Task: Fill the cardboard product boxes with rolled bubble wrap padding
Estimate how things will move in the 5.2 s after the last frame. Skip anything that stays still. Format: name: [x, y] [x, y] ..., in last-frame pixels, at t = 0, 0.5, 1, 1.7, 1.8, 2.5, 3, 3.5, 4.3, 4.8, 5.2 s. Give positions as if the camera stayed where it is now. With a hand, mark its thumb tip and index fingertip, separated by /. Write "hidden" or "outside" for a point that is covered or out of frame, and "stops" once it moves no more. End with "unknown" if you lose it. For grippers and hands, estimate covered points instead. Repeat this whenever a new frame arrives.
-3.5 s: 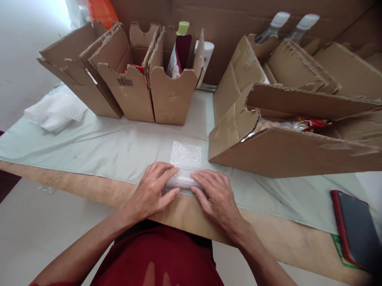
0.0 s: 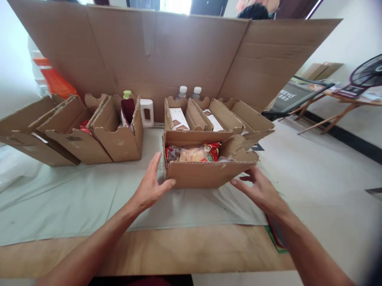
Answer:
bubble wrap sheet: [188, 161] [174, 167] [175, 193] [194, 191] hidden hidden hidden hidden hidden hidden hidden
cardboard box with clear cracker bag: [206, 163] [132, 164] [150, 187] [175, 183] [178, 177] [157, 146] [155, 135] [147, 127] stops
cardboard box with maroon and white pouch: [119, 133] [119, 133] [119, 133] [119, 133] [119, 133] [119, 133] [119, 133] [119, 133] [114, 138] [122, 192] [114, 196]
left hand: [174, 176]/[164, 151] [112, 193]/[107, 187] [111, 205]/[114, 187] [144, 190]/[123, 170] [147, 184]/[129, 165] [139, 164]/[143, 157] [149, 175]/[142, 155] [152, 176]/[144, 152] [92, 229]/[103, 217] [61, 264]/[75, 255] [79, 273]/[93, 257]
right hand: [232, 177]/[235, 165] [176, 186]/[181, 176] [177, 215]/[181, 203] [202, 190]/[200, 191] [199, 193]/[198, 193] [168, 176]/[174, 182] [167, 164]/[167, 163] [163, 167]/[162, 168] [108, 146]/[108, 147] unknown

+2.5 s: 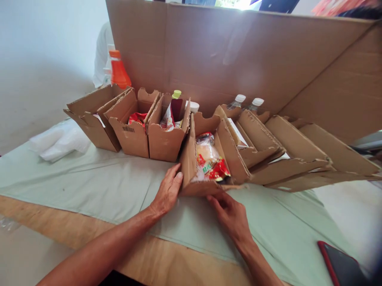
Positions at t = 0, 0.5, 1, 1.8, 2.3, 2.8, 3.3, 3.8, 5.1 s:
cardboard box with clear cracker bag: [210, 159] [206, 146] [202, 120] stops
cardboard box with maroon and white pouch: [168, 131] [168, 131] [168, 131] [160, 138] [159, 197] [149, 199] [221, 205] [231, 180] [230, 178]
left hand: [180, 172]/[181, 163] [187, 186]/[181, 161] [189, 187]/[181, 157] [128, 229]/[136, 218] [97, 257]/[106, 248] [114, 277]/[122, 258] [161, 228]/[168, 204] [181, 196]/[178, 175] [133, 234]/[143, 219]
right hand: [208, 193]/[210, 202] [206, 179]/[203, 176] [201, 181]/[197, 180] [159, 146]/[155, 147] unknown

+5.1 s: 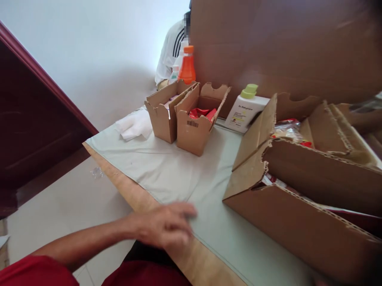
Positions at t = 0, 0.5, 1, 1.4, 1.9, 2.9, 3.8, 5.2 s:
bubble wrap sheet: hidden [134, 124] [190, 205] [261, 278] [244, 260] [246, 263] [198, 223] [194, 207]
left hand: [183, 229]/[193, 218] [133, 126]/[135, 124] [186, 183]/[186, 185] [219, 241]/[216, 239] [196, 205]/[193, 199] [213, 215]/[210, 210] [201, 178]/[209, 163] [181, 229]/[191, 224]

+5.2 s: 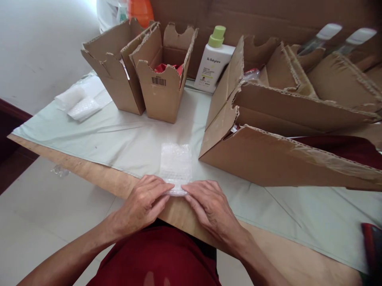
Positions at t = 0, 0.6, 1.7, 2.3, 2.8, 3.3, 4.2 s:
cardboard box with maroon and white pouch: [289, 143] [289, 143] [289, 143] [289, 143] [287, 156] [281, 154] [282, 150]
bubble wrap sheet: [175, 171] [175, 174] [184, 201] [305, 242] outside [266, 161] [280, 154]
left hand: [166, 193]/[175, 186] [169, 188]/[171, 176] [174, 200]/[174, 172] [260, 150]/[306, 128] [241, 157]/[268, 159] [241, 158]/[270, 160] [217, 156]/[203, 117]
right hand: [188, 192]/[180, 188] [188, 186]/[181, 183] [199, 212]/[199, 183] [352, 268]/[349, 251] outside [286, 160]/[284, 167] outside

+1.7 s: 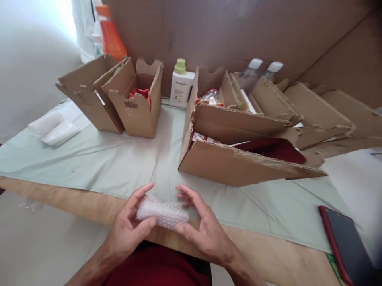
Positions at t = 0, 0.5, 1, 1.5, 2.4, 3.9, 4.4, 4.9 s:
cardboard box with maroon and white pouch: [245, 153] [245, 153] [243, 158] [238, 157] [238, 154] [159, 150] [149, 144] [163, 128]
bubble wrap sheet: [162, 213] [255, 230] [281, 152] [228, 164] [237, 157] [162, 153] [159, 151] [177, 124]
left hand: [153, 213]/[151, 185] [211, 157]/[232, 139] [201, 165]/[217, 164] [201, 166]/[218, 164] [187, 165]/[171, 132] [140, 194]/[122, 172] [144, 207]/[120, 184] [165, 188]/[152, 159]
right hand: [176, 222]/[176, 192] [287, 245]/[281, 230] [307, 147]/[283, 147] [241, 161]/[241, 167] [321, 187]/[314, 173] [190, 153]/[192, 135] [181, 144]/[185, 120] [190, 148]/[186, 139]

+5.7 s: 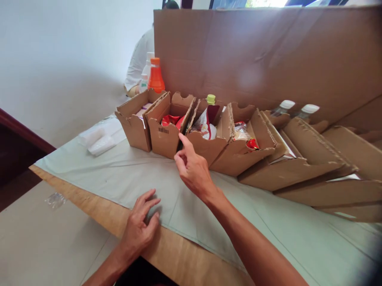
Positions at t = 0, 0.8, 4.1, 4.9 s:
cardboard box with red snack packet: [169, 127] [184, 207] [275, 203] [275, 203]
bubble wrap sheet: hidden hidden [157, 209] [248, 272]
left hand: [154, 211]/[159, 200] [125, 203]/[116, 184] [147, 219]/[140, 219] [184, 236]/[179, 237]
right hand: [178, 157]/[177, 136] [258, 231]/[252, 226] unknown

